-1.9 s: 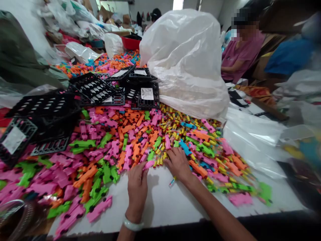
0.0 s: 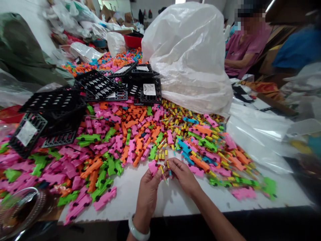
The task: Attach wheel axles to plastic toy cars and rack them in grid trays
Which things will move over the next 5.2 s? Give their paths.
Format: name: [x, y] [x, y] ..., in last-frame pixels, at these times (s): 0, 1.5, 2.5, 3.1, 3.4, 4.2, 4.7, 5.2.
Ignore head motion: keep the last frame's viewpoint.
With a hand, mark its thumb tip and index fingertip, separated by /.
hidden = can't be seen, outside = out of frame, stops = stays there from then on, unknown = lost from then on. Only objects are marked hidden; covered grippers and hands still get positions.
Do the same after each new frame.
pink toy car: [153, 168] [160, 177] [161, 185] hidden hidden hidden hidden hidden
pink toy car: hidden hidden hidden hidden hidden [150, 165] [159, 168] [157, 173]
yellow axle rod: [166, 165] [165, 173] hidden hidden hidden hidden hidden hidden
left hand: [162, 170]/[163, 165] [162, 180]/[163, 176] [164, 184]/[162, 191] [150, 165]/[151, 163] [149, 157]/[148, 153] [149, 163]/[150, 162] [158, 169]/[154, 163] [158, 174]/[159, 171]
right hand: [169, 161]/[167, 167] [168, 176]/[161, 171] [168, 190]/[163, 182] [193, 151]/[194, 143] [160, 177]/[159, 177] [173, 171]/[169, 169] [162, 175]/[164, 170] [170, 173]/[166, 168]

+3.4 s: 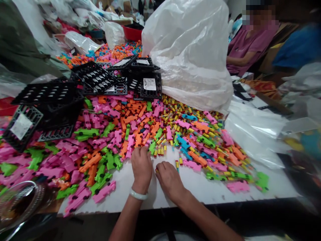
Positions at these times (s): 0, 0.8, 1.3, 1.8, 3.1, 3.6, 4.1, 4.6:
pink toy car: hidden [148, 160] [157, 163] [156, 167] hidden hidden [163, 173] [162, 168]
left hand: [148, 152]/[146, 148] [148, 158]/[149, 156] [157, 163]/[153, 158] [157, 168]/[158, 165] unknown
right hand: [158, 171]/[157, 171] [172, 165]/[167, 163] [160, 169]/[162, 165] [168, 167]/[165, 163] unknown

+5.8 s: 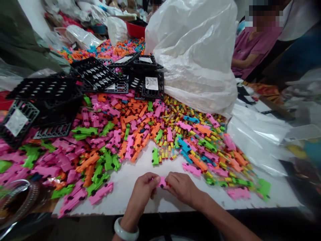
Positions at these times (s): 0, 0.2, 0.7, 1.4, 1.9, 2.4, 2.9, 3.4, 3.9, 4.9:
pink toy car: [161, 181] [187, 140] [183, 125] [183, 125] [183, 125] [183, 125] hidden hidden hidden hidden
green toy car: [155, 157] [155, 157] [146, 162] [155, 166] [157, 166] [159, 171] [193, 125] [194, 132] stops
orange toy car: hidden hidden hidden hidden hidden hidden hidden [145, 163] [146, 162] [154, 165]
yellow axle rod: hidden hidden hidden [173, 165] [173, 167] [169, 173] hidden hidden hidden hidden
yellow axle rod: hidden hidden hidden hidden hidden hidden hidden [162, 153] [158, 157] [162, 163]
left hand: [160, 174]/[160, 177] [151, 157]/[149, 151] [149, 164]/[147, 152] [155, 166]/[153, 164] [156, 166]/[155, 164] [157, 167]/[157, 170] [142, 155]/[139, 152] [147, 162]/[145, 158] [145, 164]/[146, 161] [151, 166]/[153, 163]
right hand: [166, 185]/[170, 183] [190, 155]/[189, 147] [159, 164]/[155, 162] [169, 165]/[165, 161] [169, 167]/[166, 165] [166, 178]/[166, 173] [193, 145]/[194, 138] [163, 151]/[165, 149] [158, 159]/[158, 158] [162, 164]/[160, 164]

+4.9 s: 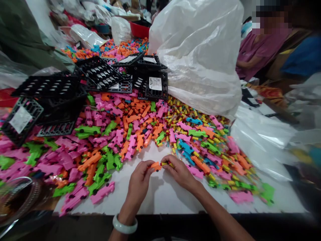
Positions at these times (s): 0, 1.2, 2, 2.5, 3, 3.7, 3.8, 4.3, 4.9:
orange toy car: [156, 166] [184, 137] [184, 137] [184, 137] [184, 137] [184, 137] hidden hidden hidden
orange toy car: hidden hidden [147, 165] [156, 169] [158, 171] [165, 162] [183, 139] [181, 138] [181, 138]
orange toy car: hidden hidden [150, 143] [150, 143] [150, 143] [150, 143] [150, 143] [147, 155] [153, 163]
yellow axle rod: hidden hidden [168, 154] [164, 164] [163, 172] [175, 162] hidden hidden hidden
yellow axle rod: hidden hidden [158, 154] [158, 154] [158, 154] [158, 154] [158, 154] [162, 159] [166, 163]
left hand: [153, 168]/[155, 164] [143, 148]/[138, 145] [149, 165]/[149, 161] [157, 171]/[159, 165] [158, 173]/[160, 169] [155, 166]/[157, 160] [150, 155]/[151, 149] [149, 161]/[149, 154] [146, 165]/[154, 159]
right hand: [164, 165]/[162, 165] [181, 150]/[178, 142] [161, 154]/[162, 153] [166, 168]/[160, 165] [166, 173]/[162, 174] [175, 168]/[177, 163] [187, 151]/[188, 143] [161, 160]/[159, 157] [168, 165]/[165, 160]

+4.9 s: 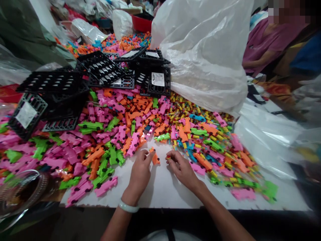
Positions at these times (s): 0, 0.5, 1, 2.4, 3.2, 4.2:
pink toy car: hidden hidden hidden [138, 144] [159, 159] [160, 161]
left hand: [147, 160]/[156, 154] [155, 159]/[157, 158] [159, 162]/[159, 161] [137, 148]/[135, 144] [159, 162]/[158, 158] [158, 163]/[160, 160]
right hand: [170, 160]/[167, 156] [168, 160]/[165, 155] [168, 163]/[164, 160] [170, 165]/[165, 165] [167, 161]/[166, 157] [168, 164]/[161, 156]

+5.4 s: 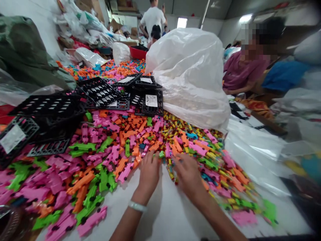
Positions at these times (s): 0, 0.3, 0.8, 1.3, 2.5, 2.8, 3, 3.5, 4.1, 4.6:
black grid tray: [150, 102] [150, 102] [150, 102] [144, 98] [162, 209] [163, 209] [162, 211] stops
orange toy car: hidden hidden hidden hidden [177, 154] [170, 169] [155, 167] [143, 175] [144, 174] [144, 171]
orange toy car: hidden hidden hidden hidden hidden hidden hidden hidden [167, 151] [161, 167]
right hand: [180, 163]/[176, 154] [167, 168]/[165, 156] [168, 152]/[162, 143] [166, 110]/[155, 101] [180, 163]/[182, 161] [159, 178]/[160, 175] [145, 178]/[147, 178] [143, 182]/[143, 177] [166, 165]/[170, 163] [155, 178]/[158, 176]

